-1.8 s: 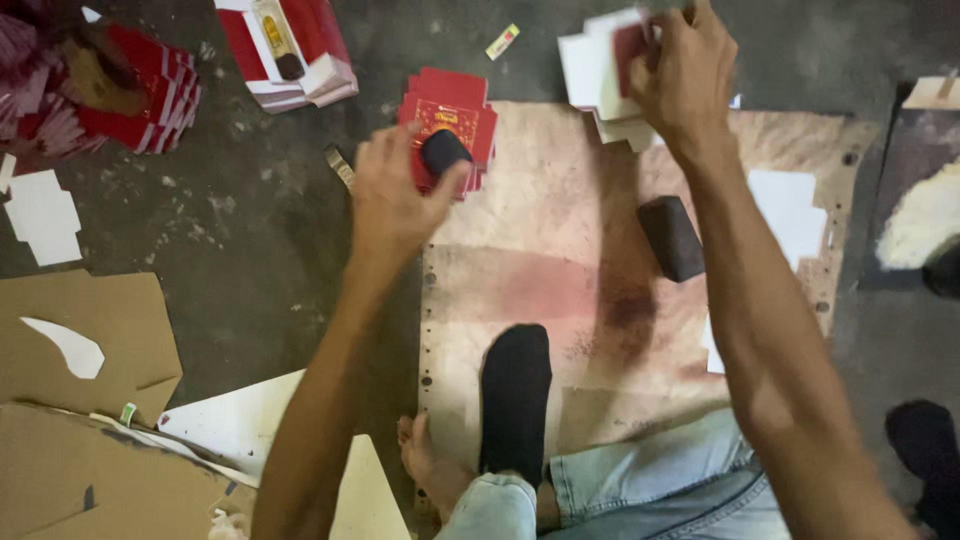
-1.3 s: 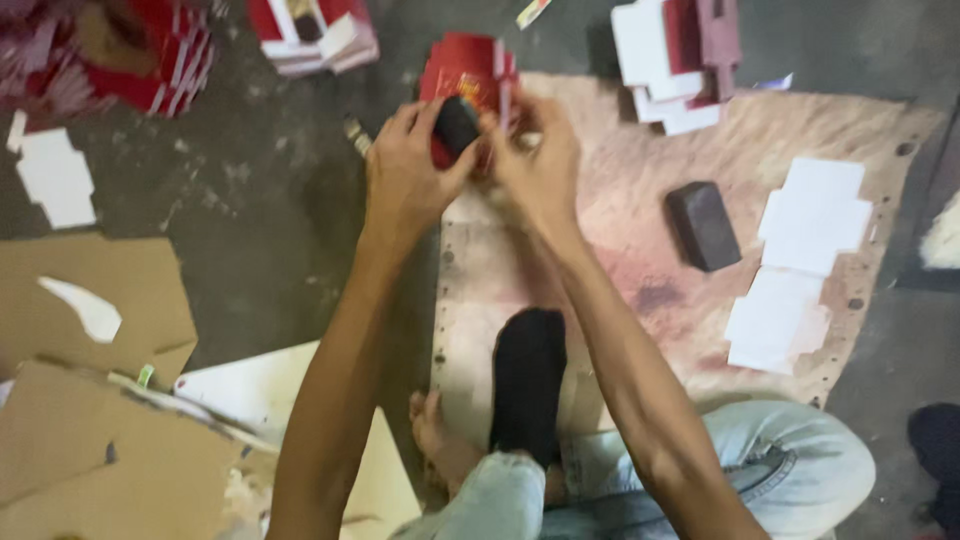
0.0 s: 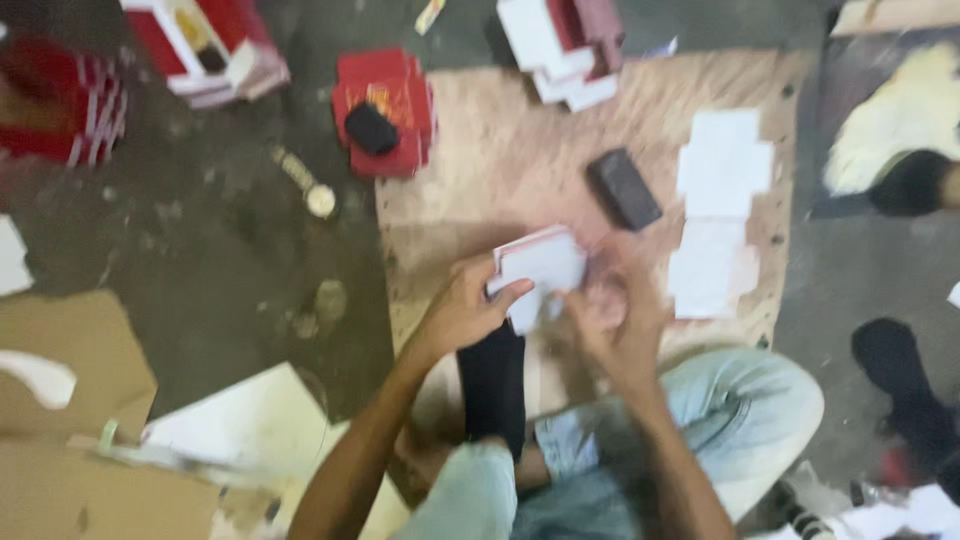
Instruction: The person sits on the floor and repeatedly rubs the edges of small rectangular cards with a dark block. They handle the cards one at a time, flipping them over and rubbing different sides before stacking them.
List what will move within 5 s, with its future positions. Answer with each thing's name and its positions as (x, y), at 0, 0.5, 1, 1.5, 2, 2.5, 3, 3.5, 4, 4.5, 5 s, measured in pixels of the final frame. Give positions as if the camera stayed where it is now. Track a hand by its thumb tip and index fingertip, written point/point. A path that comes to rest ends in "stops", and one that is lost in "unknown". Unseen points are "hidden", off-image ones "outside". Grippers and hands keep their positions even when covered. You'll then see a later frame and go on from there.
bunch of red and white cards: (537, 273) (546, 288) (504, 318) (498, 323) (523, 281) (511, 288) (527, 281) stops
left hand: (528, 282)/(528, 262) (506, 305)/(510, 264) (459, 347)/(485, 314) (462, 345)/(484, 314) (516, 330)/(509, 286) (502, 288)/(506, 277) (534, 349)/(556, 290) (545, 341)/(558, 292) (541, 342)/(557, 301) (558, 401)/(576, 329) (552, 341)/(528, 282)
right hand: (562, 288)/(594, 254) (544, 296)/(586, 259) (553, 338)/(532, 280) (540, 319)/(539, 323) (564, 285)/(569, 271) (511, 307)/(516, 277) (554, 301)/(553, 267) (563, 237)/(598, 189) (649, 256)/(676, 232) (586, 190)/(585, 186) (551, 292)/(556, 295)

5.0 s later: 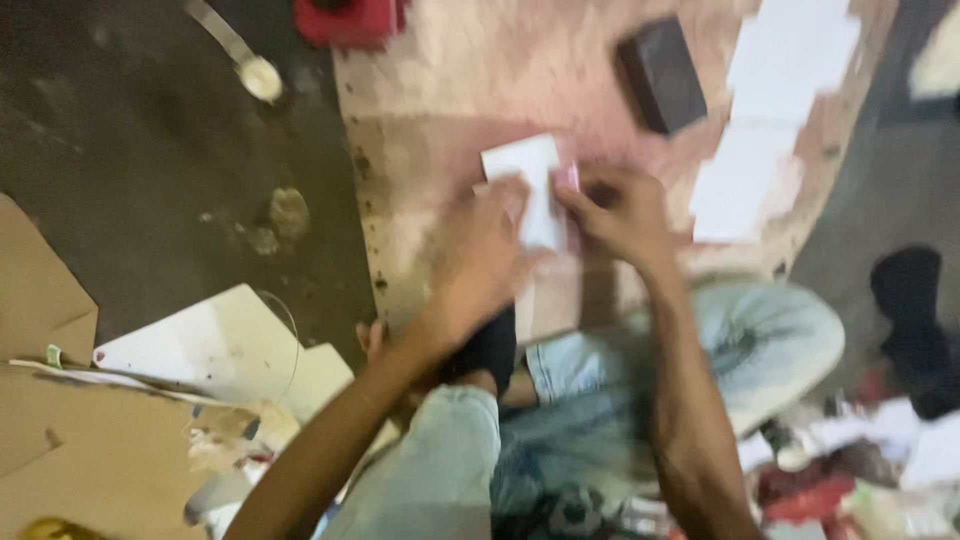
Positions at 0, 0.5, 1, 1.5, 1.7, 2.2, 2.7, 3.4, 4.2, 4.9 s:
dark rubbing block: (662, 75) (662, 75) (658, 53) (575, 160) (592, 171) (551, 174) (681, 55) stops
bunch of red and white cards: (530, 192) (550, 190) (553, 186) (529, 194) (534, 191) (536, 185) (549, 213) (515, 233) (504, 245) (519, 186)
left hand: (549, 261)/(526, 191) (560, 263)/(588, 168) (564, 256)/(585, 161) (544, 254)/(527, 164) (541, 260)/(517, 162) (547, 252)/(492, 153) (567, 182)/(565, 150) (477, 238)/(471, 207) (468, 287)/(492, 247) (528, 218)/(519, 193)
right hand: (551, 204)/(556, 207) (597, 232)/(647, 170) (625, 83)/(679, 34) (584, 168)/(618, 130) (584, 173)/(616, 132) (552, 203)/(546, 160) (567, 210)/(590, 154) (561, 245)/(605, 203) (546, 251)/(542, 253) (545, 214)/(546, 212)

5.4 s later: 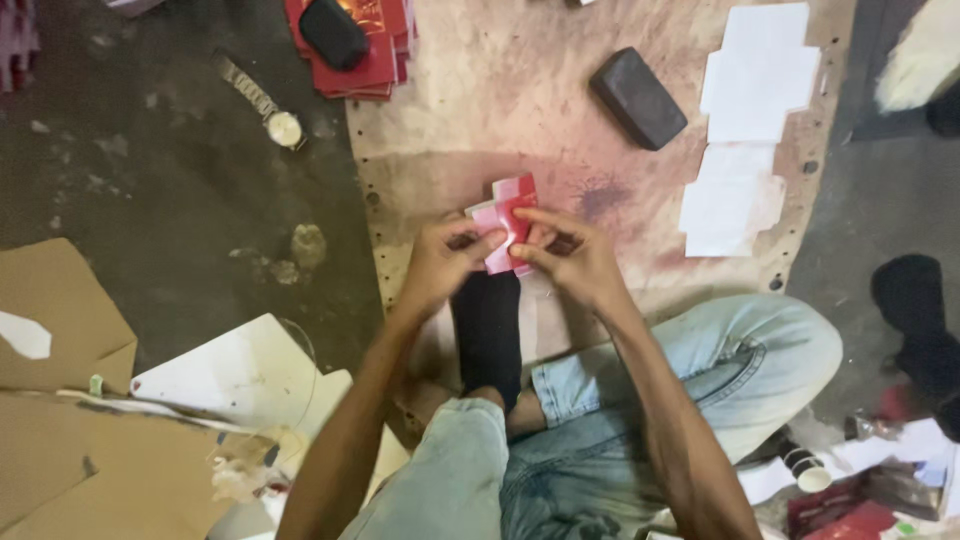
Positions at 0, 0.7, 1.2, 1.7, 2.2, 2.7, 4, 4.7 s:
dark rubbing block: (639, 99) (639, 99) (639, 99) (639, 99) (639, 99) (639, 99) (570, 184) (553, 214)
bunch of red and white cards: (506, 225) (536, 216) (535, 210) (538, 214) (525, 216) (526, 209) (512, 207) (513, 207)
left hand: (498, 234)/(499, 231) (554, 216)/(523, 188) (557, 213)/(515, 179) (551, 218)/(523, 183) (509, 234)/(510, 174) (543, 312)/(561, 234) (538, 292)/(536, 232) (524, 289)/(512, 244)
right hand: (516, 249)/(517, 211) (652, 142)/(680, 43) (655, 82)/(664, 49) (806, 226)/(773, 214) (556, 239)/(575, 242) (692, 185)/(644, 179) (565, 180)/(594, 150) (540, 217)/(576, 172)

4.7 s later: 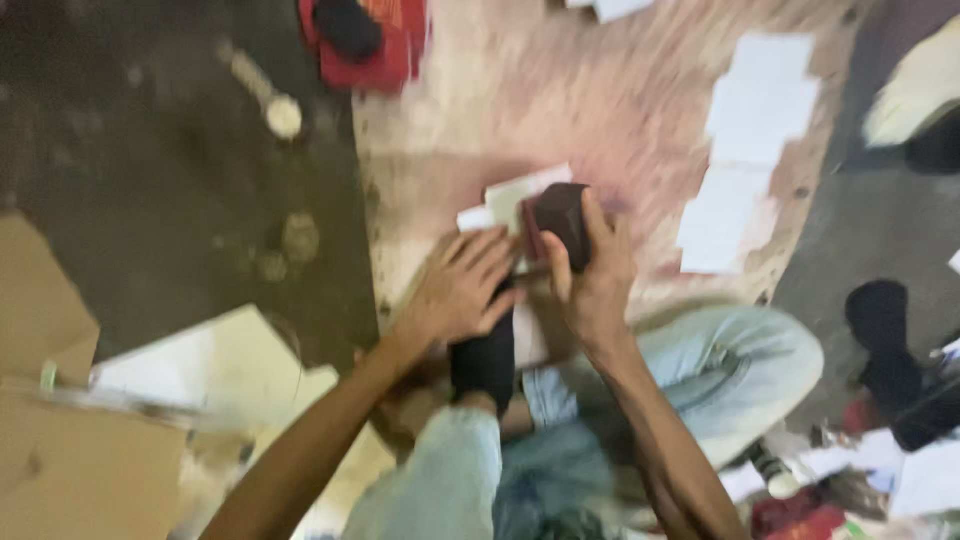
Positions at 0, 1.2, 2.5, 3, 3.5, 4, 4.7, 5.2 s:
dark rubbing block: (561, 225) (641, 132) stops
bunch of red and white cards: (514, 214) (510, 282) (528, 216) (493, 236) (529, 222) (523, 215) (534, 220) (532, 223)
left hand: (522, 298)/(511, 251) (463, 317)/(481, 275) (510, 273)/(508, 222) (478, 244)/(492, 229) (542, 231)/(518, 228) (557, 245)/(525, 226) (541, 227)/(525, 222) (512, 231)/(496, 191)
right hand: (544, 227)/(584, 184) (529, 298)/(568, 209) (541, 265)/(538, 237) (503, 265)/(504, 232) (579, 266)/(567, 218) (578, 164)/(609, 104) (698, 190)/(690, 181) (558, 248)/(573, 246)

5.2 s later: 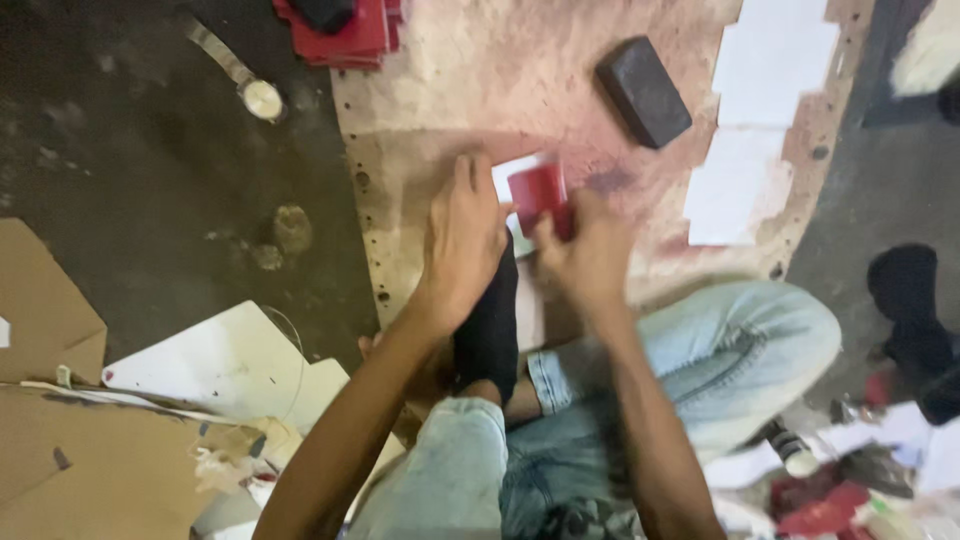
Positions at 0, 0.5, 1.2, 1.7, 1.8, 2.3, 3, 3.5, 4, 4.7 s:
dark rubbing block: (643, 91) (643, 91) (629, 74) (579, 175) (582, 167) (557, 177) (645, 103) stops
small black case: (322, 10) (322, 10) (322, 10) (322, 10) (322, 10) (322, 10) (322, 10) outside outside (314, 7)
bunch of red and white cards: (530, 198) (525, 197) (528, 196) (511, 192) (515, 192) (498, 198) (529, 179) outside outside outside
bunch of red and white cards: hidden hidden hidden hidden hidden hidden outside outside outside (543, 180)
left hand: (508, 207)/(489, 165) (536, 290)/(551, 206) (545, 279)/(545, 207) (541, 277)/(533, 214) (539, 273)/(534, 209) (528, 278)/(525, 212) (568, 213)/(520, 160) (395, 59)/outside (358, 37)/outside (515, 188)/(516, 148)
right hand: (558, 222)/(575, 221) (723, 211)/(727, 158) (600, 106)/(656, 47) (576, 178)/(614, 134) (578, 169)/(602, 131) (554, 184)/(580, 137) (577, 201)/(614, 154) outside outside (562, 180)/(575, 150)

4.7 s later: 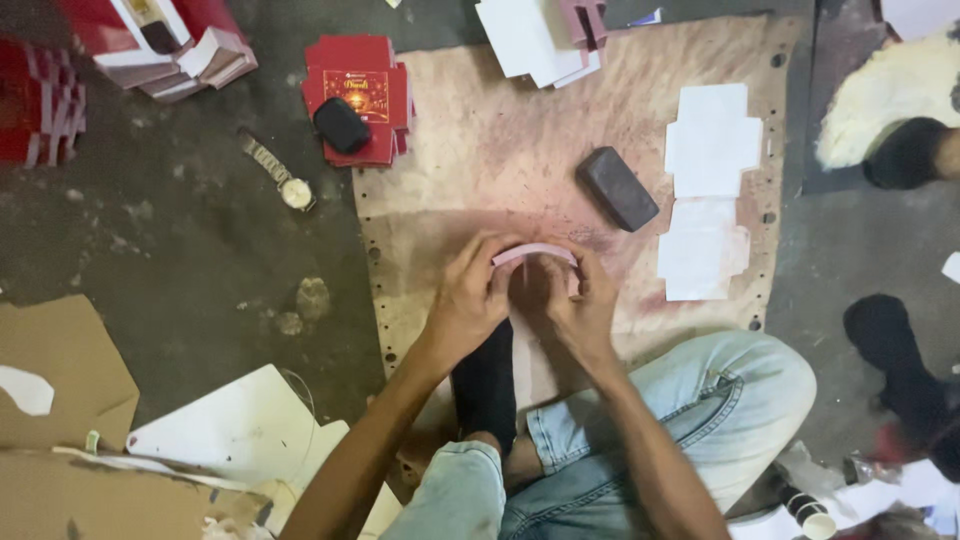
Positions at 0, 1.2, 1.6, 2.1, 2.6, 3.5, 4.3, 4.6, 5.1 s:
bunch of red and white cards: (534, 255) (489, 314) (523, 272) (502, 276) (505, 260) (518, 265) (519, 263) (518, 262) (526, 258)
left hand: (508, 263)/(506, 230) (451, 343)/(469, 309) (504, 305)/(509, 266) (503, 284)/(487, 278) (531, 297)/(533, 264) (528, 321)/(550, 272) (545, 381)/(544, 325) (565, 368)/(563, 299) (555, 308)/(559, 226)
right hand: (550, 255)/(560, 229) (521, 356)/(519, 281) (551, 271)/(565, 268) (509, 294)/(513, 290) (543, 284)/(542, 249) (742, 306)/(735, 279) (605, 166)/(594, 175) (581, 234)/(580, 227) (549, 299)/(570, 261)

